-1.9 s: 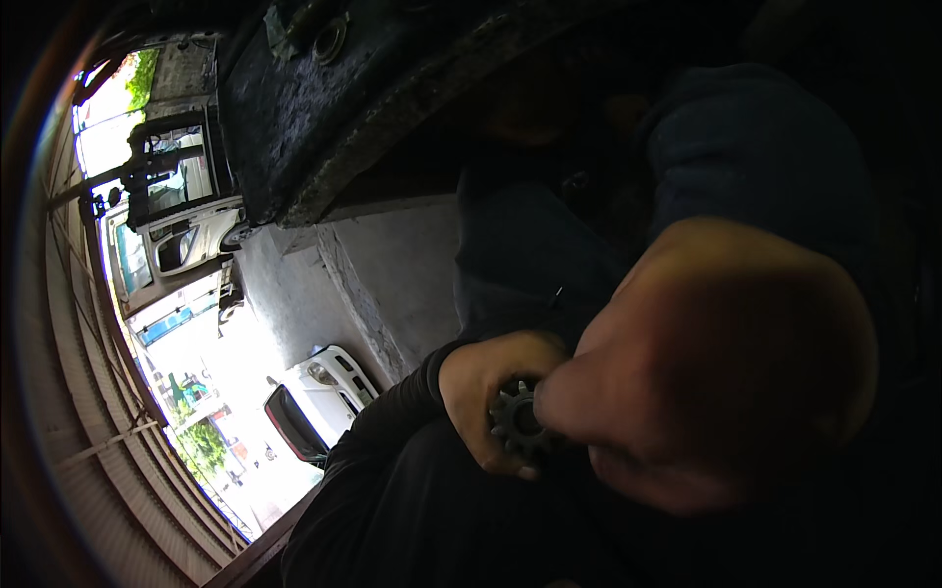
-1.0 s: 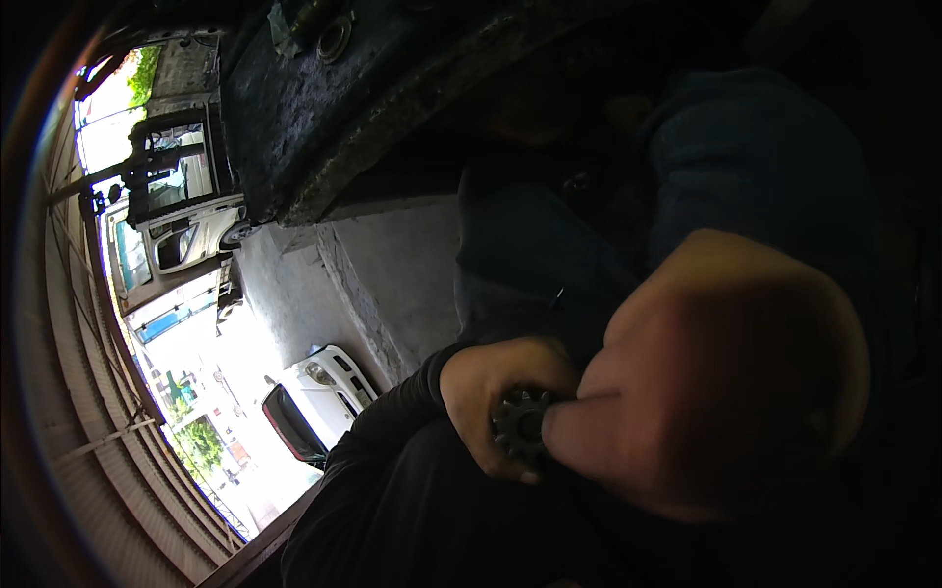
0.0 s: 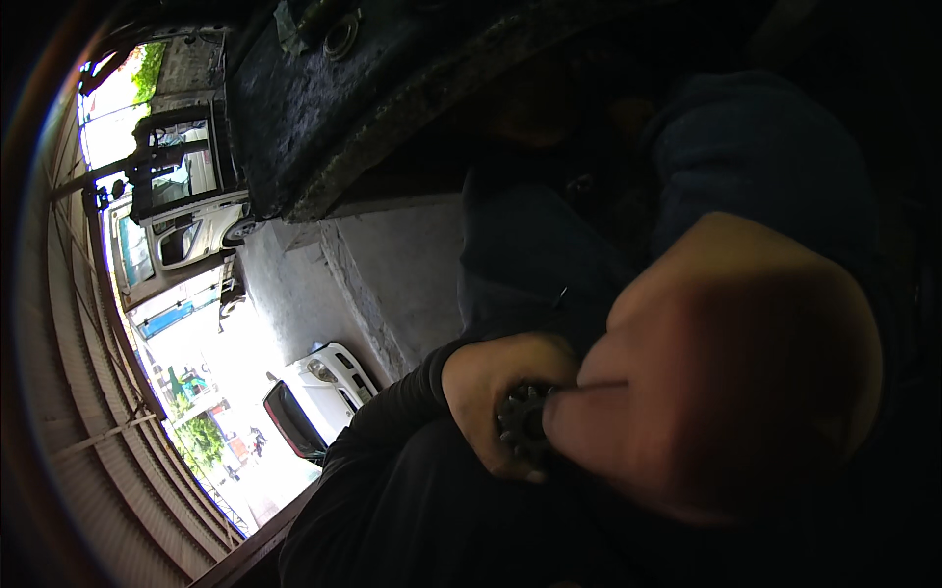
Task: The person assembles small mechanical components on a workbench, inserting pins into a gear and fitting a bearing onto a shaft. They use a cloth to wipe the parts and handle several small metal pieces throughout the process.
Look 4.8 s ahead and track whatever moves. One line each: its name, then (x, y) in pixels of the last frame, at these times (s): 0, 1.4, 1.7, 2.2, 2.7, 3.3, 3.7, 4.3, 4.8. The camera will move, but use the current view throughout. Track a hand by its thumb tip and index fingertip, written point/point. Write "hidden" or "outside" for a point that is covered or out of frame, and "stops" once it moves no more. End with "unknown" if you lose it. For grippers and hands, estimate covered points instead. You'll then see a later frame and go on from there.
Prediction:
left hand: (529, 475)/(566, 439) (526, 479)/(568, 443) (530, 481)/(574, 443) (528, 482)/(571, 441) (533, 481)/(581, 441) (534, 480)/(578, 441) (537, 479)/(590, 435) (536, 477)/(573, 440) (538, 474)/(584, 428)
right hand: (581, 422)/(590, 422) (582, 438)/(587, 429) (581, 436)/(586, 427) (597, 424)/(604, 423) (596, 436)/(594, 432) (601, 417)/(599, 422) (584, 431)/(587, 427) unknown

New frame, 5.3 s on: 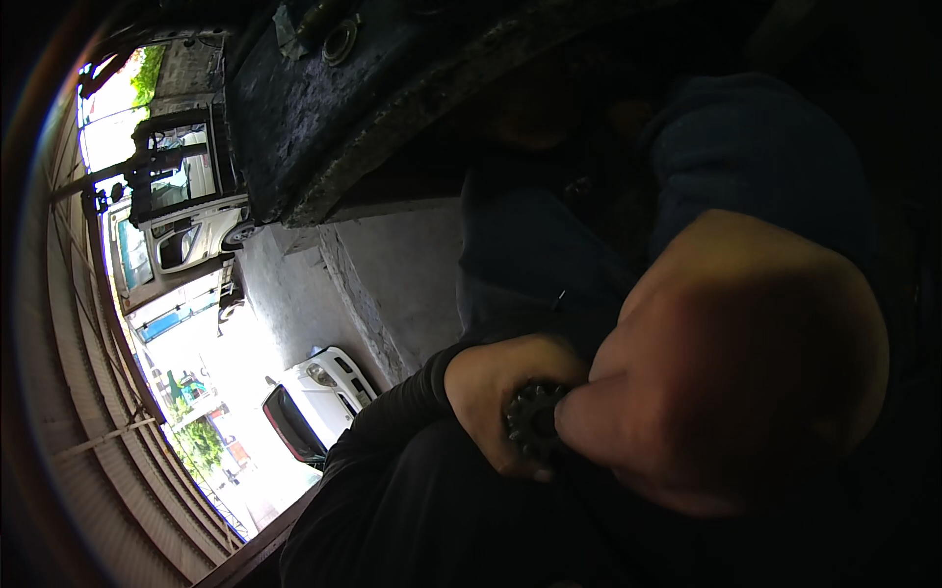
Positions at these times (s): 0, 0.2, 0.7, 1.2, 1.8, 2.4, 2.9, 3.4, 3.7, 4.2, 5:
small steel pinion gear shaft: (534, 419) (533, 420) (523, 421) (519, 423) (517, 426) (520, 424) (514, 427) (518, 420) (524, 418) (528, 405) (522, 409)

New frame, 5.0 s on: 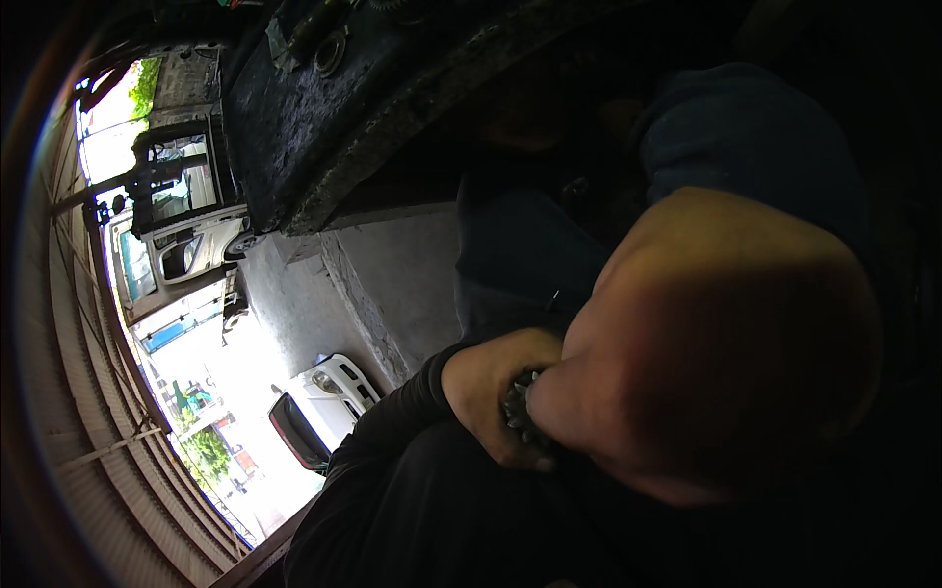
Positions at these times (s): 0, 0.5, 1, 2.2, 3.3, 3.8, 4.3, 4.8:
small steel pinion gear shaft: (518, 409) (515, 416) (518, 412) (491, 341) (234, 177) (210, 180) (309, 241) (518, 319)
thin wire with coiled end: hidden hidden hidden (616, 177) (717, 103) (716, 99) (760, 100) (645, 339)
left hand: (537, 467)/(575, 424) (536, 469)/(570, 427) (534, 469)/(570, 429) (516, 414)/(532, 344) (234, 189)/(235, 171) (215, 195)/(207, 180) (304, 244)/(271, 221) (500, 359)/(504, 270)

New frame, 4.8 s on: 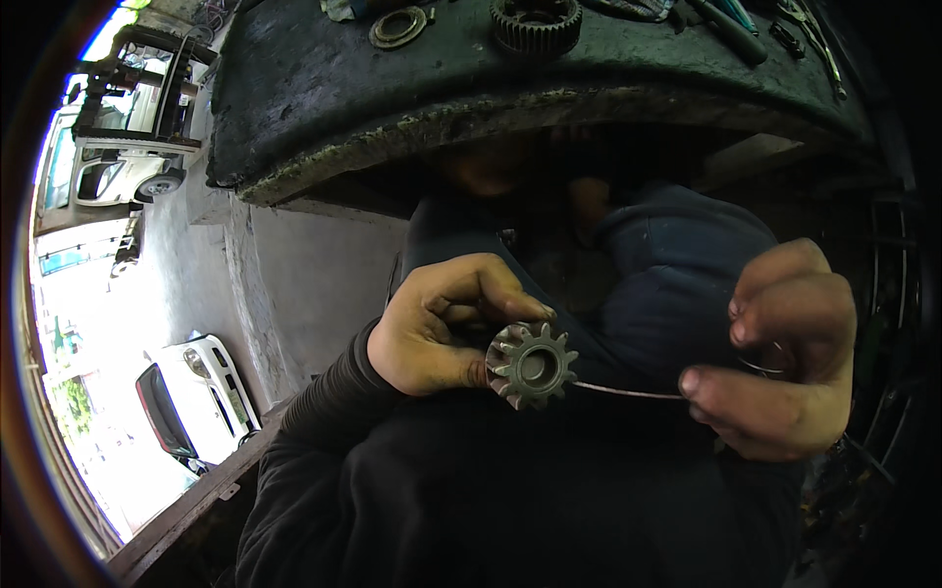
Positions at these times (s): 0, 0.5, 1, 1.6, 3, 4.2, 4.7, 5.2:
small steel pinion gear shaft: (530, 365) (523, 407) (485, 389) (494, 396) (501, 384) (504, 386) (523, 414) (524, 390)
thin wire with coiled end: (670, 395) (602, 413) (585, 392) (568, 407) (593, 386) (593, 382) (603, 371) (613, 359)
left hand: (505, 399)/(524, 318) (485, 411)/(546, 360) (467, 381)/(527, 377) (429, 380)/(544, 385) (429, 328)/(549, 397) (432, 325)/(553, 401) (447, 351)/(559, 429) (455, 336)/(550, 425)
right hand: (673, 396)/(682, 403) (627, 410)/(629, 405) (630, 393)/(655, 381) (609, 399)/(635, 399) (629, 375)/(646, 379) (634, 373)/(655, 375) (601, 358)/(627, 347) (628, 337)/(658, 321)

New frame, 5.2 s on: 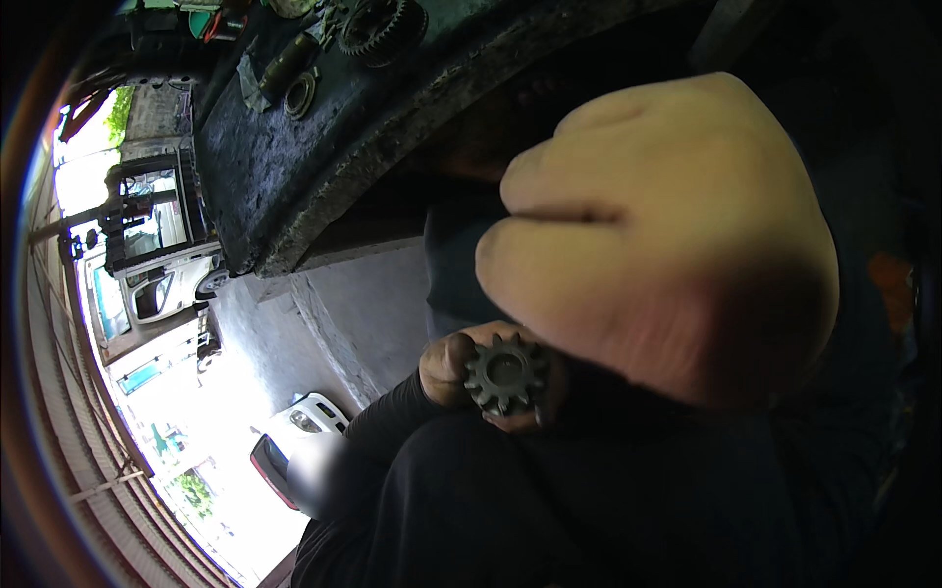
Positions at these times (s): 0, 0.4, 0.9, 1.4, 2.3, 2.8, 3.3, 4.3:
small steel pinion gear shaft: (505, 373) (499, 358) (503, 365) (508, 366) (476, 264) (478, 267) (504, 249) (407, 263)
thin wire with coiled end: (502, 334) (503, 322) hidden hidden outside hidden hidden hidden
left hand: (422, 339)/(547, 404) (429, 320)/(547, 404) (432, 314)/(547, 400) (432, 313)/(545, 405) (432, 247)/(505, 258) (496, 271)/(492, 259) (521, 269)/(504, 228) (415, 326)/(410, 220)
right hand: (544, 300)/(547, 276) (525, 310)/(550, 291) (520, 316)/(541, 302) (530, 308)/(543, 293) outside outside outside (425, 62)/(352, 60)

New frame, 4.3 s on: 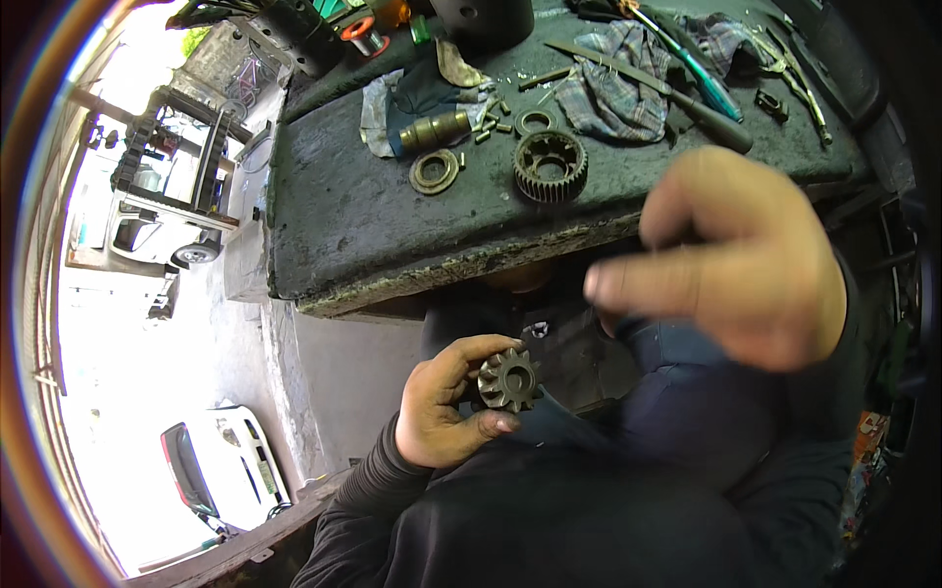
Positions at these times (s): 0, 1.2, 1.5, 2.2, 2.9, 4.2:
small steel pinion gear shaft: (508, 381) (490, 384) (485, 375) (493, 368) (500, 373) (491, 366)
left hand: (520, 436)/(505, 339) (513, 439)/(476, 331) (513, 425)/(469, 327) (520, 405)/(483, 328) (520, 406)/(495, 335) (514, 400)/(484, 327)
right hand: (653, 288)/(624, 266) (569, 377)/(571, 367) (571, 366)/(564, 346) (574, 348)/(554, 331) (563, 349)/(553, 336) (574, 352)/(555, 336)

